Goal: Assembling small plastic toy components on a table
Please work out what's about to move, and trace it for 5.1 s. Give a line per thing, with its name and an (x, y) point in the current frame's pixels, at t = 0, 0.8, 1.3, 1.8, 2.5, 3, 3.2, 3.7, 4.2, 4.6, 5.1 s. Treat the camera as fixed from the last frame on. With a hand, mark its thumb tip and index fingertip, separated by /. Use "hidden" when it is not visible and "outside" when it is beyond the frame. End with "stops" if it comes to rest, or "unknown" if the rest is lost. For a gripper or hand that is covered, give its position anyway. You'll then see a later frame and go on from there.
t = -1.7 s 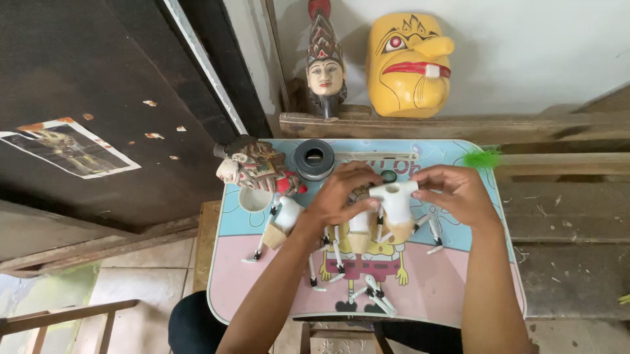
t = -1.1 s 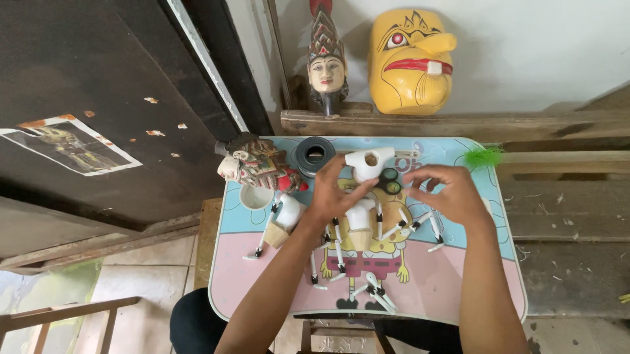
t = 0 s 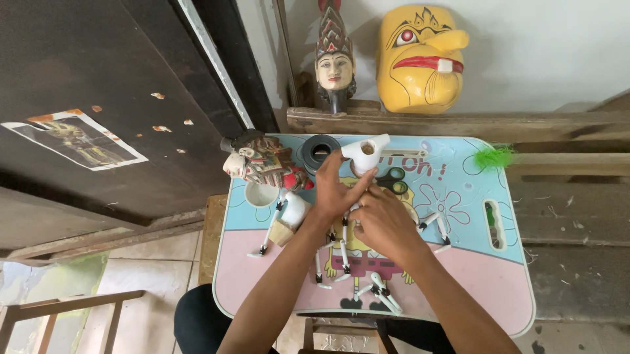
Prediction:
white puppet torso with neck hole: (365, 155) (359, 149) (379, 168) (382, 176) stops
thin white string: hidden (391, 195) (404, 169) (413, 161) (408, 161) (404, 163) (405, 161) (379, 162) stops
left hand: (373, 170)/(352, 154) (368, 162)/(346, 143) (385, 185)/(369, 146) (385, 190)/(382, 156) (381, 189)/(382, 156) (381, 188)/(380, 157) (382, 189)/(380, 166) (381, 189)/(381, 172) stops
right hand: (356, 229)/(356, 225) (395, 194)/(389, 192) (413, 176)/(414, 171) (423, 165)/(415, 161) (416, 164)/(413, 159) (406, 170)/(407, 166) (407, 172)/(413, 156) stops

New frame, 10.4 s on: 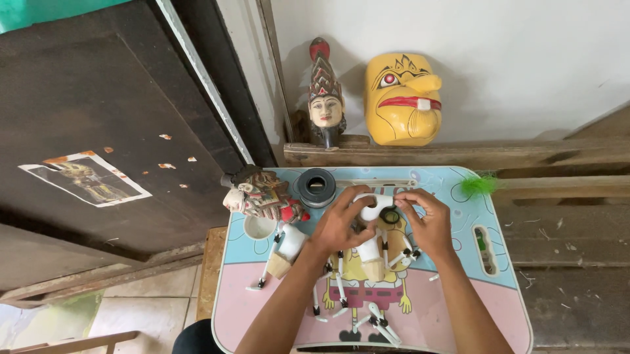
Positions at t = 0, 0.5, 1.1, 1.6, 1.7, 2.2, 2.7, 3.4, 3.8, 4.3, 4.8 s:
right hand: (398, 199)/(395, 197) (396, 203)/(396, 198) (397, 204)/(397, 199) (396, 203)/(396, 198) (397, 203)/(397, 197) (398, 203)/(397, 199) (398, 202)/(398, 199) (430, 187)/(424, 181) (420, 198)/(417, 195) (412, 197)/(411, 196) (436, 184)/(429, 180)

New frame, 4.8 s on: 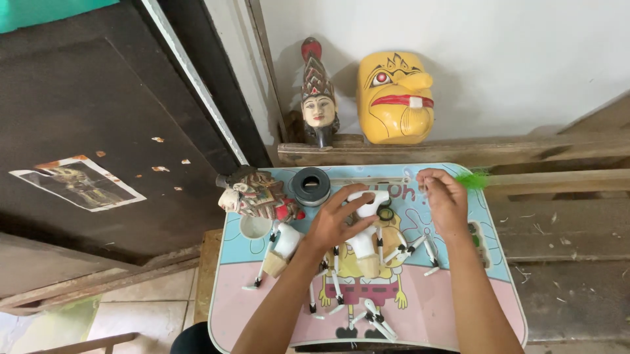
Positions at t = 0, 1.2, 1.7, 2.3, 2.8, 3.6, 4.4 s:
right hand: (428, 181)/(421, 177) (393, 199)/(394, 193) (387, 206)/(388, 199) (382, 207)/(386, 201) stops

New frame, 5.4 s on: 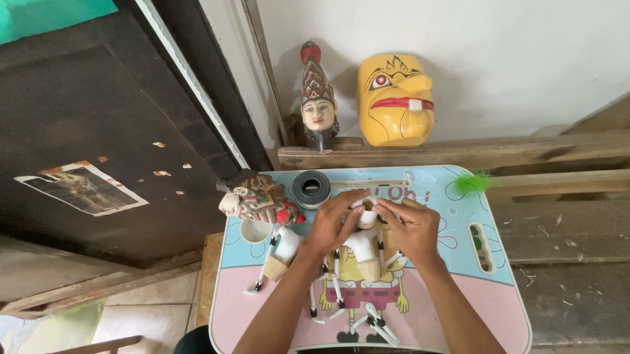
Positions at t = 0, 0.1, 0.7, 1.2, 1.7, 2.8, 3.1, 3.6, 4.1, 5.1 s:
thin white string: (370, 200) (370, 199) (366, 202) (370, 199) (381, 199) (366, 188) (360, 192) (358, 190) (362, 191) (349, 192)
left hand: (362, 208)/(368, 196) (364, 207)/(369, 194) (363, 200)/(367, 197) (357, 195)/(363, 194) (356, 193)/(359, 192) (354, 199)/(356, 199) (355, 197)/(356, 197) (352, 195)/(354, 195) (362, 195)/(362, 189) (363, 198)/(364, 195)
right hand: (378, 205)/(377, 196) (377, 206)/(377, 197) (372, 208)/(373, 199) (376, 204)/(376, 195) (399, 197)/(405, 208) (376, 193)/(374, 187) (368, 198)/(364, 190) (366, 193)/(364, 193) (367, 195)/(365, 194) (367, 196)/(361, 198)

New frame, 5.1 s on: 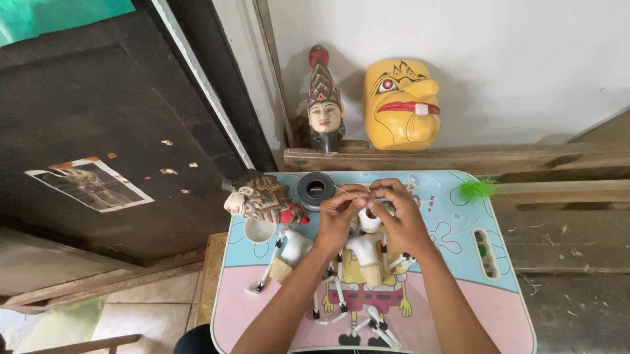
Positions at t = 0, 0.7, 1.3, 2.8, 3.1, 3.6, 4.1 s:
thin white string: (354, 195) (369, 203) (361, 192) stops
left hand: (368, 201)/(369, 198) (361, 196)/(359, 198) (362, 194)/(359, 198) (353, 190)/(356, 187) (350, 191)/(354, 189) stops
right hand: (372, 199)/(366, 201) (382, 200)/(380, 199) (364, 201)/(362, 190) (367, 195)/(363, 190) (365, 198)/(360, 193) (368, 197)/(366, 190) (373, 193)/(369, 189)

